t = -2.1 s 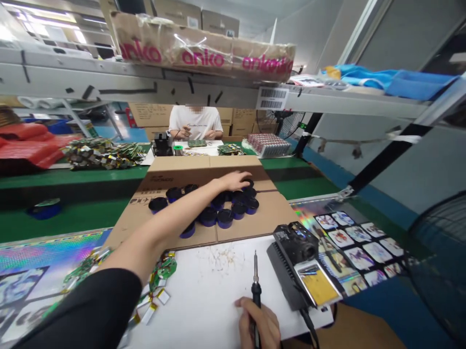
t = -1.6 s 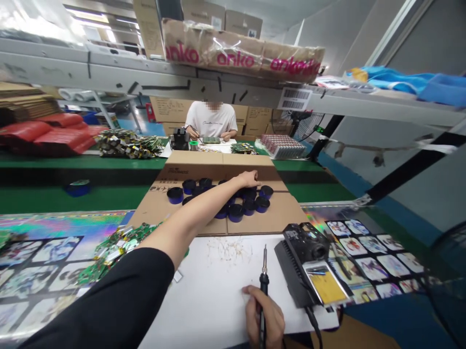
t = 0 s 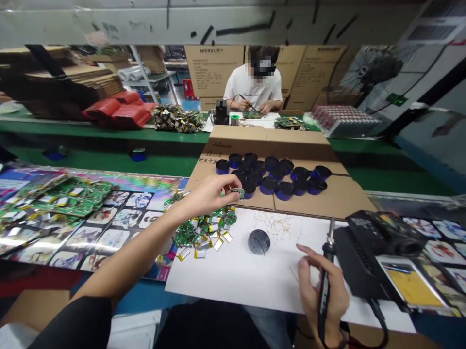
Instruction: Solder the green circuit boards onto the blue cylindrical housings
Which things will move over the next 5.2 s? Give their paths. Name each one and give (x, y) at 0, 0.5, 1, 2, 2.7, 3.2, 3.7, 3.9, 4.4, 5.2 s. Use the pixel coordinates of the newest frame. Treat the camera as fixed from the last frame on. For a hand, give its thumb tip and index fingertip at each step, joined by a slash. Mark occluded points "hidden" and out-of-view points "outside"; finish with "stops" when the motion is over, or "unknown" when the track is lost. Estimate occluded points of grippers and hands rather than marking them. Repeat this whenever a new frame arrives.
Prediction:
black soldering iron: (328, 256) (295, 226) (288, 217) (286, 243) (281, 237) (285, 226) (290, 225) (286, 222) (286, 224) (278, 241)
green circuit board with battery: (237, 194) (264, 221) (262, 215) (261, 241) (256, 241) stops
left hand: (238, 193)/(237, 193) (268, 225)/(258, 216) (265, 218)/(250, 216) (263, 227)/(259, 228) (260, 231)/(258, 234) (262, 239)/(261, 240) (261, 234)/(261, 236) (261, 235)/(262, 238) (261, 236)/(261, 235) (254, 242)/(253, 245)
right hand: (302, 256)/(305, 248) (266, 233)/(275, 225) (257, 228)/(267, 218) (264, 255)/(269, 241) (259, 251)/(265, 240) (263, 236)/(272, 233) (267, 237)/(275, 231) (266, 236)/(270, 230) (264, 238)/(270, 231) (259, 253)/(260, 242)

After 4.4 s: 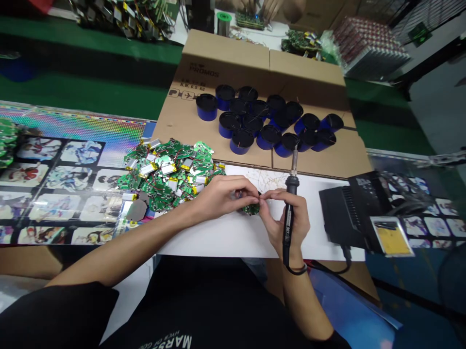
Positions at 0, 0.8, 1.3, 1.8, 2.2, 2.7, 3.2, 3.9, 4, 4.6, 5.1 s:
black soldering iron: (291, 189) (277, 205) (303, 206) (283, 206) (290, 205) (322, 221) (302, 226) (297, 224) (297, 224) (307, 222) (302, 206)
left hand: (259, 201)/(257, 200) (248, 206)/(247, 210) (245, 204)/(246, 208) (251, 204)/(250, 208) stops
right hand: (260, 202)/(272, 198) (252, 216)/(257, 208) (270, 219)/(281, 211) (257, 217)/(264, 210) (271, 217)/(272, 210) (325, 217)/(324, 216) (299, 224)/(302, 221) (293, 224)/(295, 220) (293, 224)/(295, 219) (306, 218)/(309, 216) (304, 223)/(298, 197)

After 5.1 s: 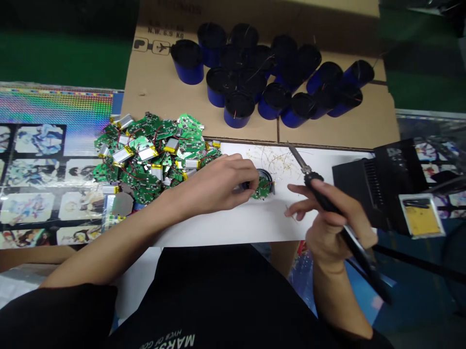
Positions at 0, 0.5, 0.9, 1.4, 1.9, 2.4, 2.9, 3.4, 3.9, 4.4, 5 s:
black soldering iron: (320, 192) (288, 187) (293, 183) (344, 226) (309, 238) (307, 238) (308, 237) (339, 223) (330, 213) (315, 211) (299, 210)
blue cylindrical housing: (261, 182) (265, 184) (273, 187) (274, 185) (275, 185) (272, 184) (273, 186) (277, 188) (298, 195) (312, 197) outside
green circuit board with battery: (261, 188) (269, 192) (277, 195) (276, 191) (278, 192) (275, 191) (276, 192) (280, 195) (304, 203) (323, 205) outside
left hand: (252, 187)/(252, 195) (255, 190)/(255, 193) (261, 194)/(260, 195) (262, 192)/(260, 194) (260, 191)/(260, 195) (261, 191)/(259, 195) (261, 190)/(259, 196) (261, 191)/(259, 196) (259, 191)/(257, 197) (254, 197)/(254, 195) (79, 19)/(28, 15)
right hand: (324, 214)/(315, 180) (264, 201)/(276, 182) (268, 198)/(281, 178) (339, 230)/(351, 226) (301, 236)/(308, 232) (300, 238)/(306, 234) (304, 239)/(308, 235) (331, 225)/(346, 222) (316, 214)/(334, 210) (307, 210)/(314, 204) (293, 212)/(298, 204)

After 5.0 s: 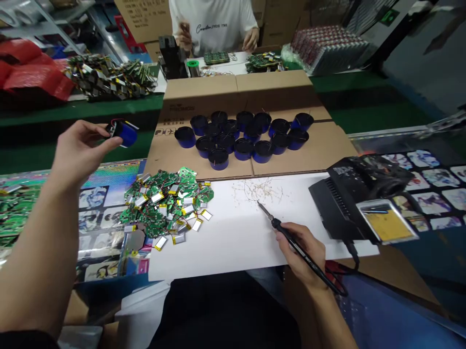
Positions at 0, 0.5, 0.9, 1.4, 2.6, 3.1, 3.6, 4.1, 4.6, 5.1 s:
black soldering iron: (282, 231) (290, 227) (286, 220) (278, 216) (277, 207) (290, 210) (295, 213) (289, 211) (253, 215) (261, 206)
blue cylindrical housing: (125, 134) (103, 143) (79, 153) stops
green circuit board with battery: (113, 129) (95, 138) (76, 147) stops
blue cylindrical housing: (218, 159) (218, 159) (218, 159) (218, 159) (218, 159) (217, 159) (221, 171) (234, 214) stops
green circuit board with battery: hidden hidden (200, 194) (209, 194) (235, 212) (254, 217) (261, 216) (260, 217) (232, 221) (230, 220)
right hand: (278, 233)/(281, 225) (281, 233)/(292, 222) (273, 229)/(269, 217) (256, 227)/(260, 221) (245, 223)/(254, 208) (249, 229)/(267, 217) (255, 228)/(274, 216) (256, 229)/(270, 214) (236, 232)/(236, 219) (239, 224)/(241, 213)

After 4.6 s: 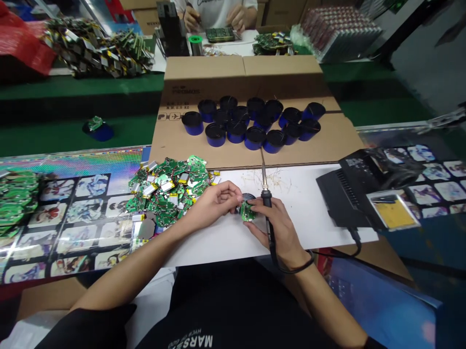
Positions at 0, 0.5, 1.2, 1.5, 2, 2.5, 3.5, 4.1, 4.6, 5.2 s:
black soldering iron: (267, 205) (277, 196) (275, 191) (281, 192) (277, 191) (271, 194) (303, 223) (286, 225) stops
left hand: (247, 200)/(240, 199) (246, 201)/(242, 201) (247, 201)/(243, 202) (246, 201)/(244, 202) (249, 210)/(249, 200) (243, 207)/(243, 210) (238, 211)/(240, 215) stops
right hand: (249, 220)/(251, 208) (253, 213)/(258, 202) (250, 205)/(260, 200) (255, 207)/(263, 200) (253, 207)/(259, 201) (251, 211)/(254, 204) (305, 217)/(305, 218) (286, 224)/(286, 221) stops

